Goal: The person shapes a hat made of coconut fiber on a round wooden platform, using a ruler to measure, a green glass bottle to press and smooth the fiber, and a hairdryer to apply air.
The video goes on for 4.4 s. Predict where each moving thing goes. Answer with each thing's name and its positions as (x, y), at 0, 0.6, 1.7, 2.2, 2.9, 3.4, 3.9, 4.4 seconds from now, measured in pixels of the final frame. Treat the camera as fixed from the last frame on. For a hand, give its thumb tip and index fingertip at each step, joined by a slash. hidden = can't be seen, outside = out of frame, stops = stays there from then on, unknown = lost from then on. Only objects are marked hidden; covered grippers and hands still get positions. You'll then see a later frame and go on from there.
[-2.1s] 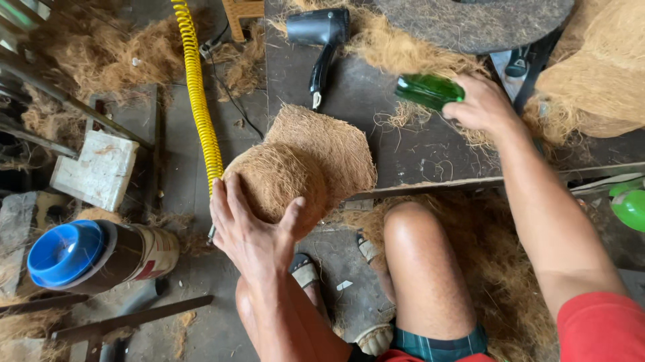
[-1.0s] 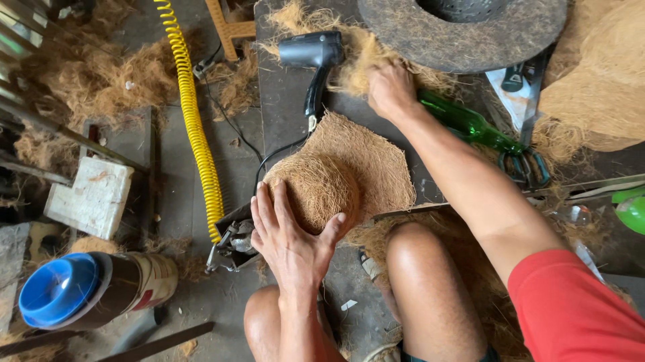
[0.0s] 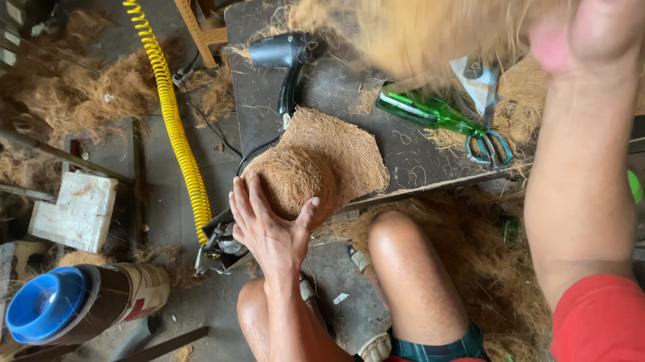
coconut fiber hat: (310, 169) (310, 177) (330, 178) (279, 165) (218, 156) (206, 147) (244, 135) (205, 116)
black hairdryer: (284, 57) (284, 57) (284, 57) (284, 57) (284, 57) (279, 63) (332, 113) (313, 111)
large clump of loose coconut fiber: (433, 35) (399, 178) hidden hidden hidden hidden hidden hidden
left hand: (319, 200)/(255, 175) (323, 210)/(255, 184) (331, 208)/(255, 183) (282, 209)/(204, 193) (223, 206)/(148, 220) (209, 219)/(139, 230) (238, 198)/(163, 204) (214, 162)/(141, 182)
right hand: (515, 47)/(505, 7) (382, 162)/(365, 155) (478, 185)/(472, 178) (340, 155)/(338, 114) (296, 111)/(318, 90) (287, 100)/(300, 95) (317, 149)/(338, 136) (358, 112)/(341, 72)

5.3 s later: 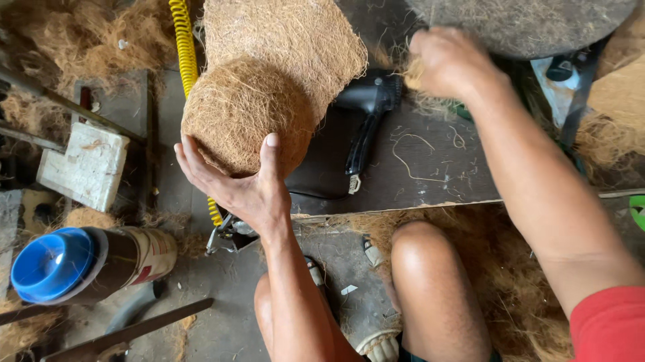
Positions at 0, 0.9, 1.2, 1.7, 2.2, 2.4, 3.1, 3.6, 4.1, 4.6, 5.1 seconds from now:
coconut fiber hat: (264, 85) (303, 97) (333, 99) (531, 167) (626, 263) (596, 210) (222, 125) (232, 119) (248, 124) (238, 121) (244, 121)
black hairdryer: (370, 99) (370, 99) (370, 99) (370, 99) (370, 99) (370, 99) (370, 99) (368, 104) (438, 138) (476, 154) (496, 146)
small tuft of coconut fiber: (413, 72) (446, 68) (479, 226) (503, 260) hidden hidden hidden hidden hidden hidden hidden
left hand: (270, 137)/(186, 139) (298, 144)/(218, 141) (334, 152)/(251, 134) (479, 245)/(438, 175) (570, 313)/(571, 240) (531, 277)/(506, 203) (227, 203)/(127, 221) (227, 190)/(132, 198) (250, 181)/(158, 179) (245, 170)/(151, 178) (249, 169)/(157, 177)
right hand: (410, 87)/(412, 50) (469, 80)/(453, 66) (496, 226)/(477, 213) (526, 268)/(503, 252) (532, 330)/(518, 297) (544, 324)/(546, 311) (377, 156)/(389, 159) (356, 139)/(376, 135) (417, 155)/(422, 161) (458, 170)/(449, 176) (462, 170)/(455, 171)

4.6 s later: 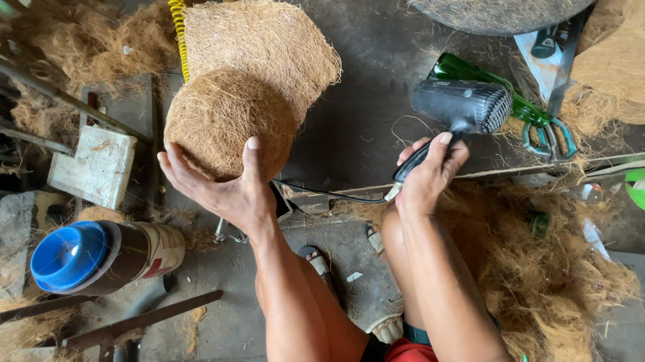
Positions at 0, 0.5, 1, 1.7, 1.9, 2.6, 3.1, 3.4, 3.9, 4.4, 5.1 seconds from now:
coconut fiber hat: (244, 93) (247, 94) (245, 94) (254, 95) (243, 92) (230, 91) (230, 84) (257, 89) (358, 134) (356, 106) (342, 102)
green glass bottle: (479, 78) (479, 78) (479, 78) (479, 78) (479, 78) (479, 78) (479, 78) (479, 78) (463, 72) (482, 62) (401, 148)
black hairdryer: (461, 109) (473, 95) (477, 106) (507, 87) (439, 80) (335, 55) outside (300, 1) (293, 30) (293, 30) hidden
left hand: (252, 139)/(168, 146) (256, 138)/(173, 146) (254, 139)/(171, 148) (263, 140)/(178, 143) (255, 140)/(168, 148) (243, 139)/(156, 154) (240, 136)/(153, 144) (259, 135)/(176, 131) (350, 153)/(301, 103) (346, 114)/(333, 61) (456, 188)/(433, 140)
right hand: (448, 136)/(441, 144) (451, 132)/(445, 136) (454, 138)/(448, 144) (483, 128)/(474, 131) (443, 115)/(432, 124) (335, 71)/(326, 81) outside/(282, 1) outside (458, 97)/(464, 75) (478, 95)/(499, 45) (430, 165)/(418, 131)

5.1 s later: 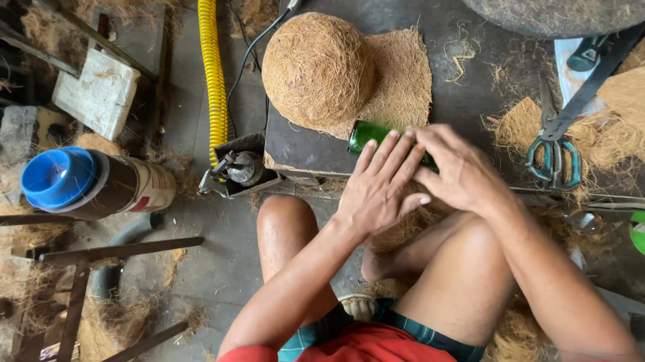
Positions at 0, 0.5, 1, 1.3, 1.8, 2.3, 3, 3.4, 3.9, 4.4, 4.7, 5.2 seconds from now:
coconut fiber hat: (343, 78) (343, 78) (343, 78) (343, 78) (343, 78) (331, 102) (321, 92) stops
green glass bottle: (388, 143) (397, 150) (407, 121) (420, 99) (433, 89) (428, 90) (389, 134) (404, 112) (409, 92) (410, 107) (404, 117) (408, 77)
left hand: (431, 199)/(421, 142) (436, 188)/(419, 130) (468, 132)/(433, 109) (493, 93)/(460, 51) (442, 165)/(418, 117) (375, 201)/(360, 166) (428, 175)/(408, 118) (470, 103)/(443, 63) (489, 53)/(461, 14) (441, 122)/(436, 85) (454, 149)/(435, 97) (451, 38)/(428, 11)
right hand: (413, 168)/(410, 127) (421, 164)/(429, 126) (454, 130)/(461, 139) (476, 106)/(479, 120) (469, 113)/(467, 131) (454, 143)/(470, 140) (426, 166)/(444, 173) (459, 116)/(467, 140) (470, 77)/(475, 102) (445, 122)/(464, 117) (452, 115)/(459, 120) (459, 44)/(465, 82)

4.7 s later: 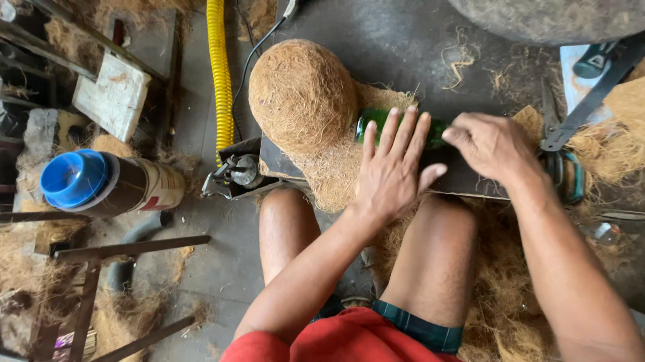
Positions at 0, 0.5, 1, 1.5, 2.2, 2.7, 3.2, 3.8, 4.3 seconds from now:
coconut fiber hat: (317, 113) (317, 113) (317, 113) (317, 113) (348, 82) (337, 82) stops
green glass bottle: (403, 129) (407, 86) (404, 98) (433, 104) (452, 114) (400, 164) (396, 123) (401, 112) (431, 101)
left hand: (445, 167)/(427, 115) (444, 55)/(423, 27) (444, 100)/(433, 59) (421, 75)/(436, 42) (379, 75)/(322, 37) (406, 194)/(402, 150) (449, 132)/(420, 116) (455, 127)/(440, 84) (495, 59)/(492, 36)
right hand: (446, 132)/(456, 136) (455, 59)/(462, 97) (454, 100)/(458, 117) (445, 109)/(470, 117) (468, 163)/(488, 152) (417, 190)/(437, 187) (449, 159)/(444, 156) (445, 146)/(463, 153) (445, 135)/(462, 110)

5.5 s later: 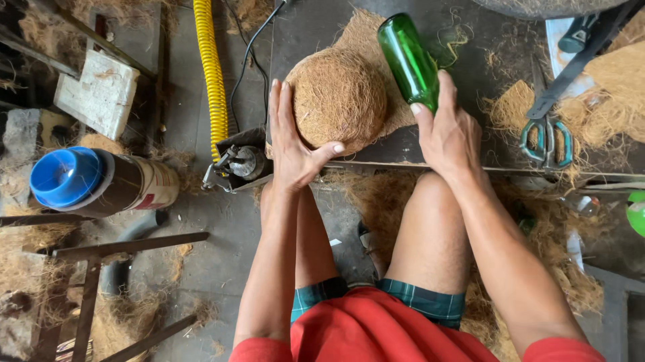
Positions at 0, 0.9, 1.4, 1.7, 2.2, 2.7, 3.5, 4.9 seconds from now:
coconut fiber hat: (348, 90) (350, 95) (351, 92) (364, 82) (337, 79) (358, 83) (369, 86) (360, 79)
green glass bottle: (410, 62) (391, 90) (404, 85) (466, 64) (488, 85) (525, 148) stops
left hand: (347, 154)/(284, 86) (342, 149)/(285, 97) (342, 148)/(285, 95) (352, 140)/(294, 85) (342, 195)/(249, 169) (364, 196)/(260, 170) (363, 203)/(269, 174) (368, 179)/(275, 159)
right hand: (420, 109)/(443, 75) (421, 122)/(438, 92) (425, 117)/(447, 88) (469, 105)/(496, 74) (491, 117)/(515, 88) (410, 152)/(429, 141) (488, 106)/(492, 110) (493, 104)/(500, 79)

